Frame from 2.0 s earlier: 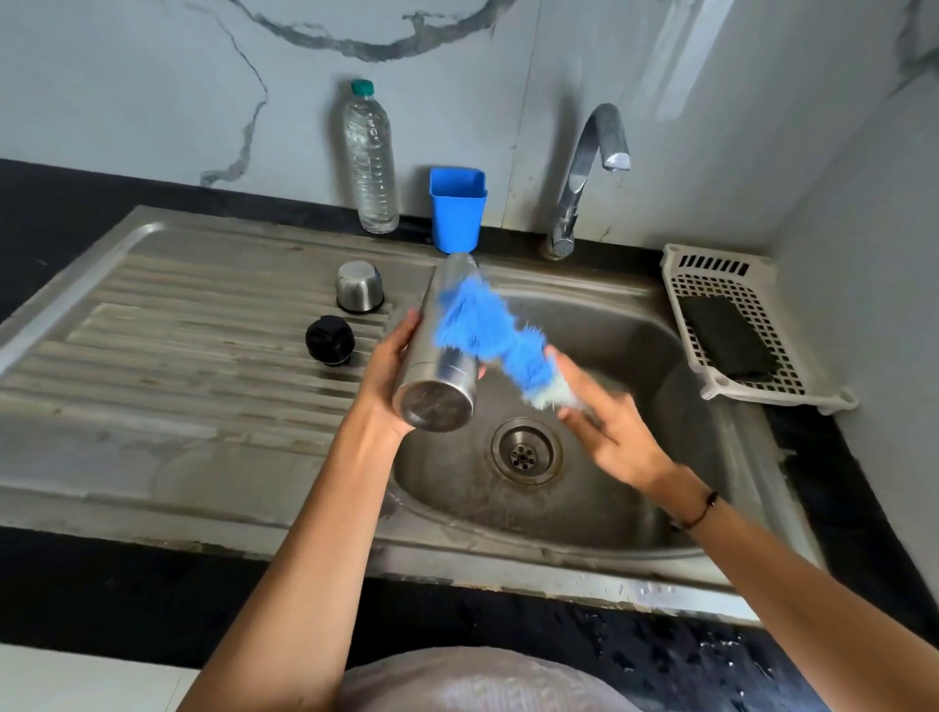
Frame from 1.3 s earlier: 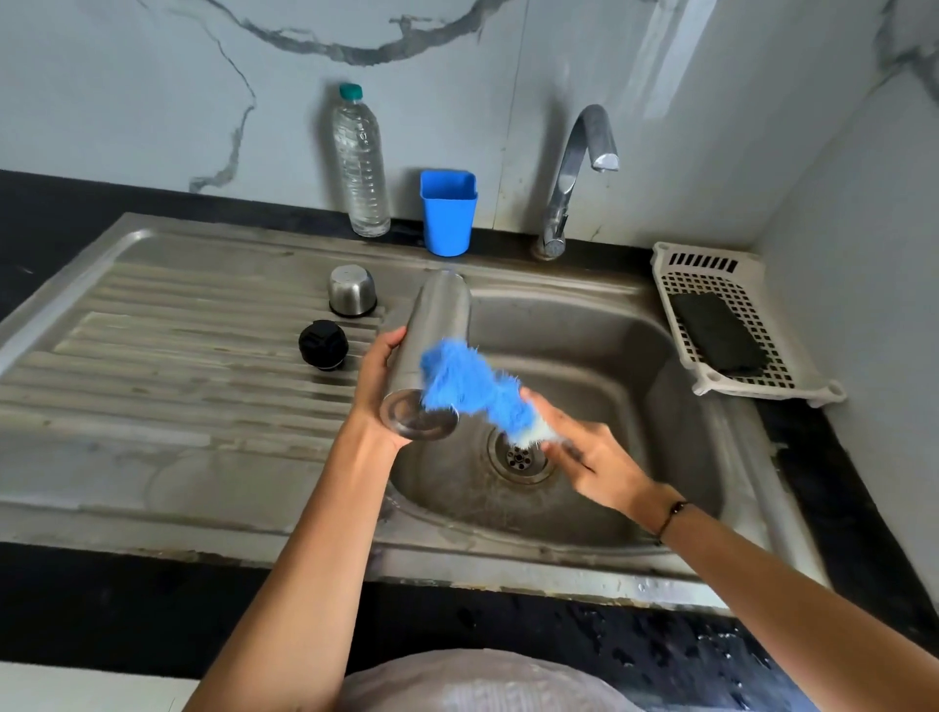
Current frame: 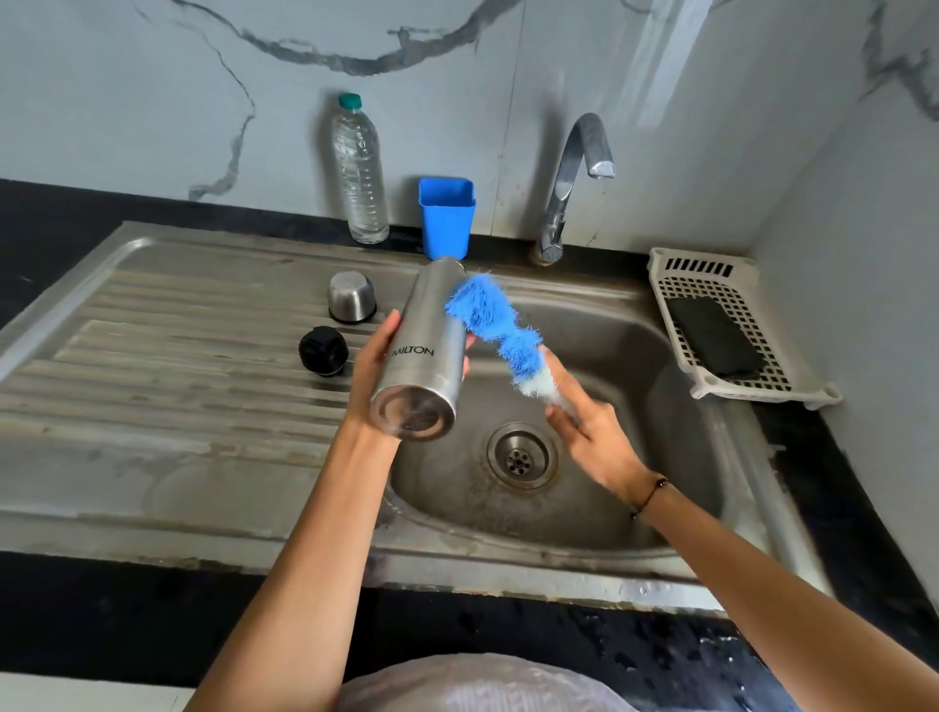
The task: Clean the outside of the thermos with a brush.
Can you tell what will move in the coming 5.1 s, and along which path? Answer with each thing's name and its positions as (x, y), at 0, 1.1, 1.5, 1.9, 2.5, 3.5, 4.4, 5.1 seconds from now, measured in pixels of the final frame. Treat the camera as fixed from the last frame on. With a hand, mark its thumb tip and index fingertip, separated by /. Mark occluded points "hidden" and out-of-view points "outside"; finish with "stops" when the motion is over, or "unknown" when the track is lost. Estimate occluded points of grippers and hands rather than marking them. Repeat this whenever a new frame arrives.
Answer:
stainless steel thermos: (425, 349) (432, 351) (438, 343) (447, 330) (455, 374) (456, 365) (453, 353) (449, 375)
blue and white bottle brush: (538, 383) (537, 385) (538, 392) (525, 415) (537, 396) (550, 381) (538, 413) (529, 388)
left hand: (415, 312)/(465, 321) (425, 314)/(471, 325) (427, 310)/(457, 311) (434, 353)/(446, 356) (451, 331)/(471, 330) (449, 341)/(469, 349) (442, 347)/(463, 344) (436, 334)/(462, 335)
right hand: (550, 407)/(549, 350) (543, 400)/(547, 346) (535, 409)/(547, 353) (560, 432)/(526, 377) (582, 427)/(542, 357) (586, 430)/(558, 350) (591, 454)/(543, 377) (571, 430)/(532, 353)

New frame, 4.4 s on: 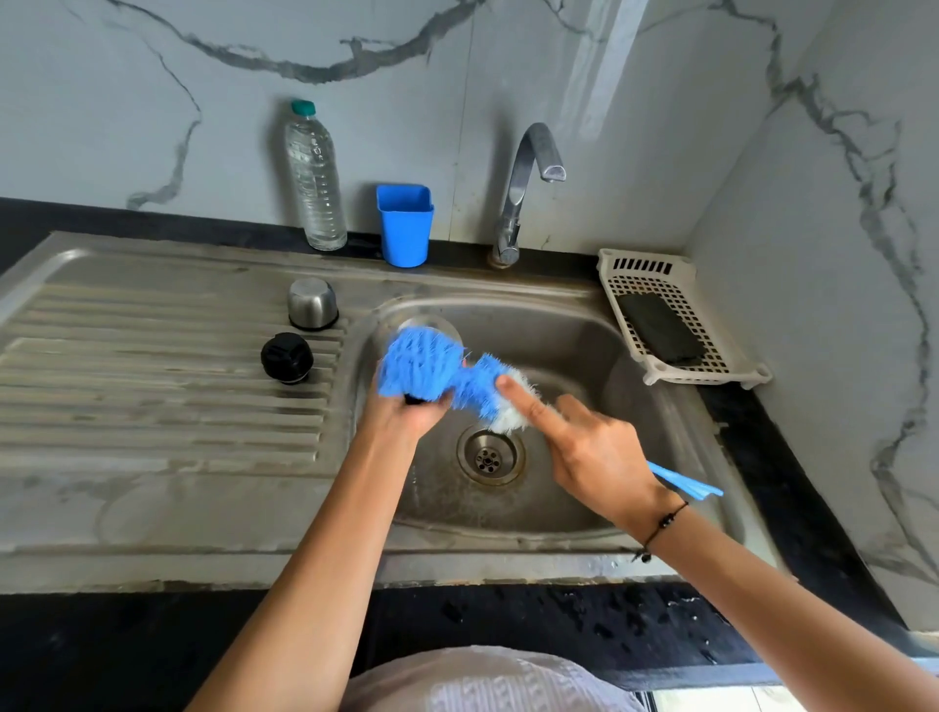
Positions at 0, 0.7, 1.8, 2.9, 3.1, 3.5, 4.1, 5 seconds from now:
stainless steel thermos: (421, 352) (419, 373) (447, 365) (437, 359) (451, 366) (453, 366) (439, 364) (422, 353)
blue and white bottle brush: (508, 404) (499, 379) (535, 360) (531, 323) (505, 316) (510, 311) (501, 328) (498, 320)
left hand: (410, 347)/(430, 343) (404, 334)/(429, 334) (435, 332)/(455, 339) (445, 308)/(436, 311) (459, 287)/(450, 294) (443, 302)/(451, 307) (442, 279)/(437, 294) (384, 264)/(424, 289)
right hand: (559, 440)/(512, 367) (540, 417)/(500, 344) (562, 391)/(542, 323) (538, 358)/(539, 284) (523, 352)/(517, 277) (528, 347)/(525, 272) (517, 358)/(513, 288) (512, 353)/(510, 282)

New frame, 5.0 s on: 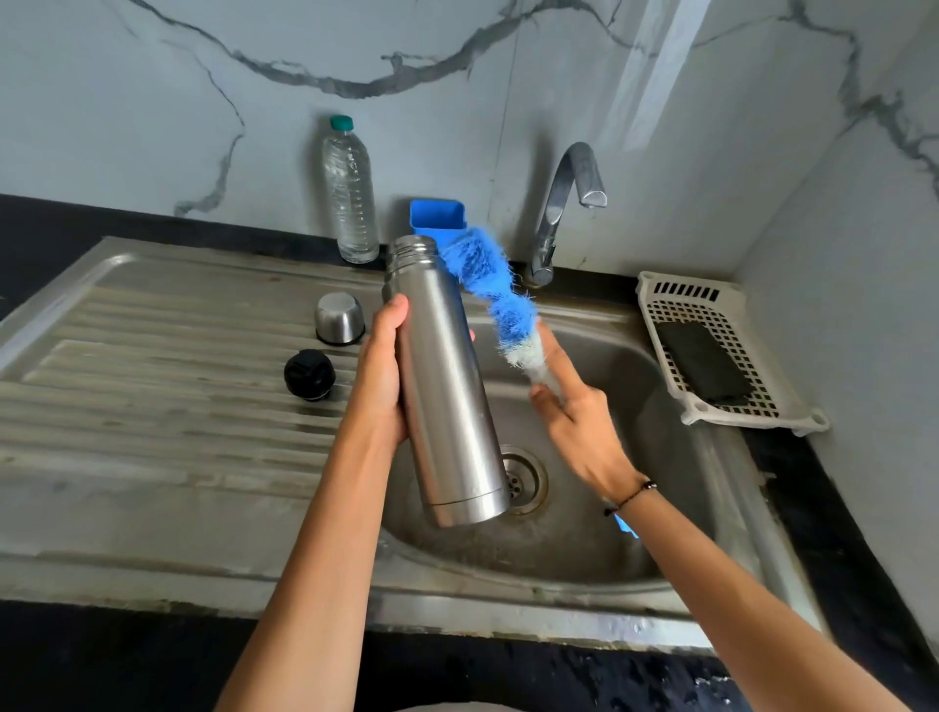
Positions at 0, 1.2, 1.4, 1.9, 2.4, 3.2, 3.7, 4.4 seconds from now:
stainless steel thermos: (443, 385) (462, 418) (462, 406) (459, 404) (462, 412) (455, 413) (459, 423) (464, 428)
blue and white bottle brush: (525, 352) (522, 362) (542, 367) (548, 359) (547, 373) (544, 364) (539, 381) (536, 382)
left hand: (408, 292)/(449, 316) (457, 314)/(466, 330) (464, 317)/(469, 330) (442, 317)/(453, 330) (471, 320)/(467, 327) (449, 329)/(459, 320) (451, 328)/(475, 342) (461, 323)/(478, 344)
right hand: (538, 388)/(540, 314) (539, 396)/(535, 319) (551, 399)/(555, 326) (553, 394)/(563, 321) (548, 407)/(561, 337) (543, 398)/(554, 329) (544, 409)/(549, 343) (537, 413)/(544, 347)

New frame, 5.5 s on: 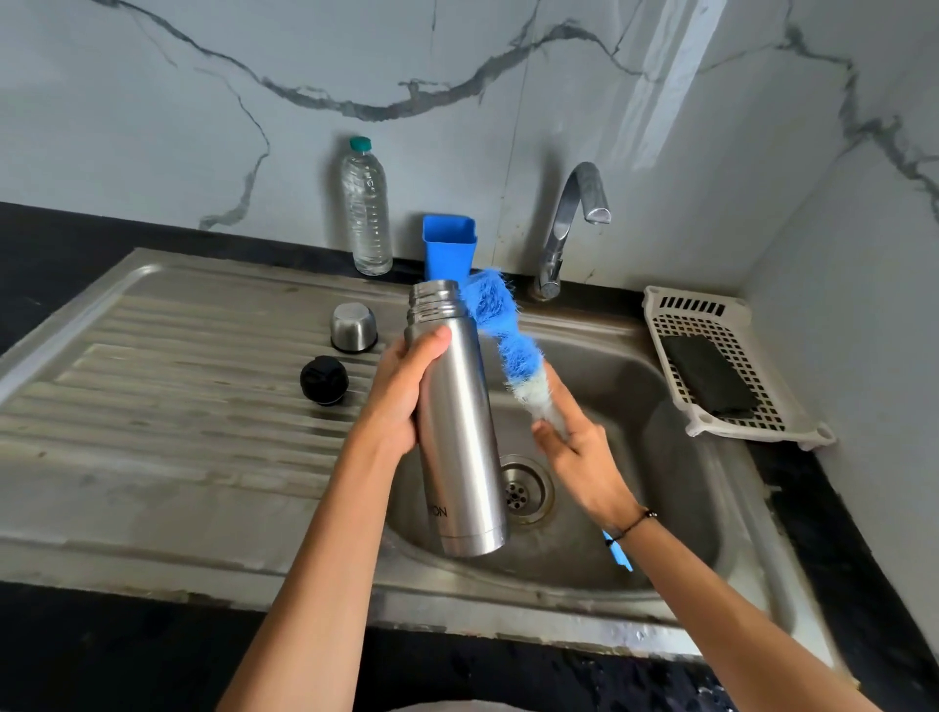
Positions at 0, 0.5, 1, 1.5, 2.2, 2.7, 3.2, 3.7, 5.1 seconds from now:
stainless steel thermos: (455, 421) (330, 400) (269, 429) (255, 435) stops
blue and white bottle brush: (531, 391) (444, 383) (419, 411) (416, 417) (553, 410) (740, 341) (575, 323) (501, 174) (474, 211)
left hand: (463, 337)/(457, 333) (353, 345)/(301, 298) (304, 404)/(212, 350) (266, 423)/(104, 350) (517, 401)/(485, 342) (650, 378)/(631, 341) (529, 325)/(532, 297) (480, 226)/(472, 200) (473, 257)/(464, 242)
right hand: (535, 421)/(539, 357) (451, 414)/(444, 350) (423, 440)/(416, 374) (419, 448)/(420, 381) (558, 442)/(562, 374) (730, 377)/(768, 317) (590, 347)/(596, 327) (532, 149)/(527, 153) (496, 177)/(490, 178)

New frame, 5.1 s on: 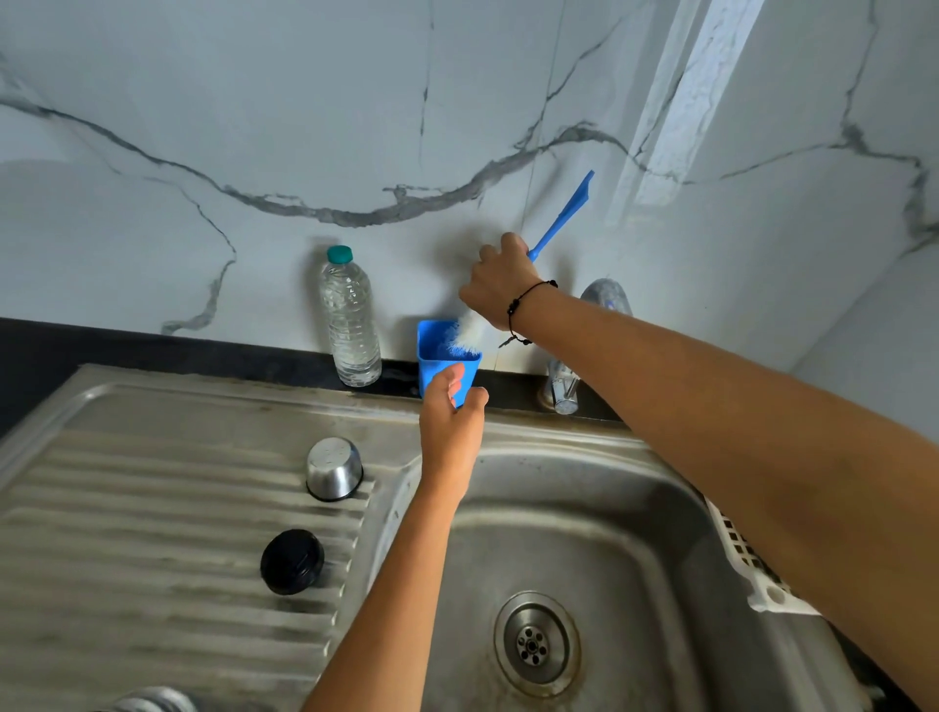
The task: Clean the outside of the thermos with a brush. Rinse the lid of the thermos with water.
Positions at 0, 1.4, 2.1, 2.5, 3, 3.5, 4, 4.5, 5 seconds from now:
blue and white bottle brush: (472, 323) (488, 308) stops
steel thermos cup lid: (335, 468) (335, 468) (335, 468) (335, 468) (335, 468) (326, 455) (520, 489) (571, 480) (569, 468)
left hand: (474, 390)/(462, 367) (514, 474)/(529, 457) (535, 487)/(549, 472) (497, 491)/(506, 469) (380, 493)/(373, 467) (340, 490)/(331, 467) (420, 481)/(421, 463) (552, 457)/(587, 465) (554, 438)/(576, 443)
right hand: (498, 290)/(490, 287) (578, 385)/(572, 398) (560, 382)/(559, 379) (583, 410)/(577, 408) (420, 538)/(427, 541) (333, 464)/(320, 438) (504, 491)/(530, 472) (588, 479)/(585, 453) (576, 466)/(556, 476)

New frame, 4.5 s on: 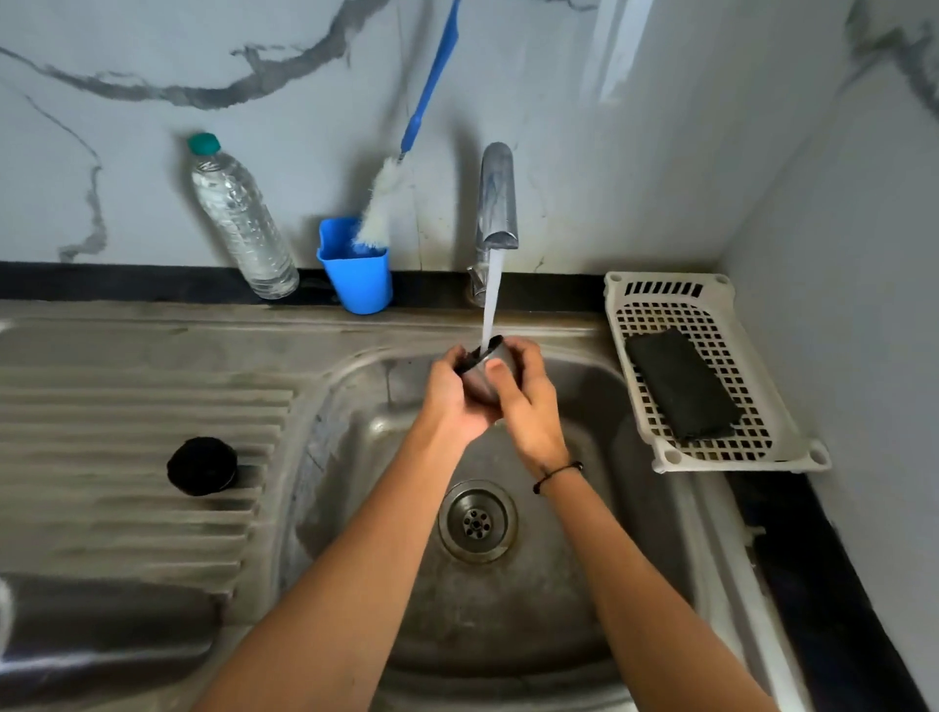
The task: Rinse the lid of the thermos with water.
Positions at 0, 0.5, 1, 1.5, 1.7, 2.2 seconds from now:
steel thermos cup lid: (487, 370) (485, 358) (498, 352) (499, 356) (498, 341) (504, 349)
left hand: (466, 349)/(502, 354) (469, 330)/(489, 333) (490, 309)/(503, 324) (493, 323)/(486, 317) (482, 292)/(509, 298) (486, 309)/(482, 306)
right hand: (489, 364)/(495, 341) (485, 355)/(463, 365) (502, 309)/(476, 319) (499, 299)/(472, 311) (506, 286)/(474, 305) (496, 299)/(468, 318)

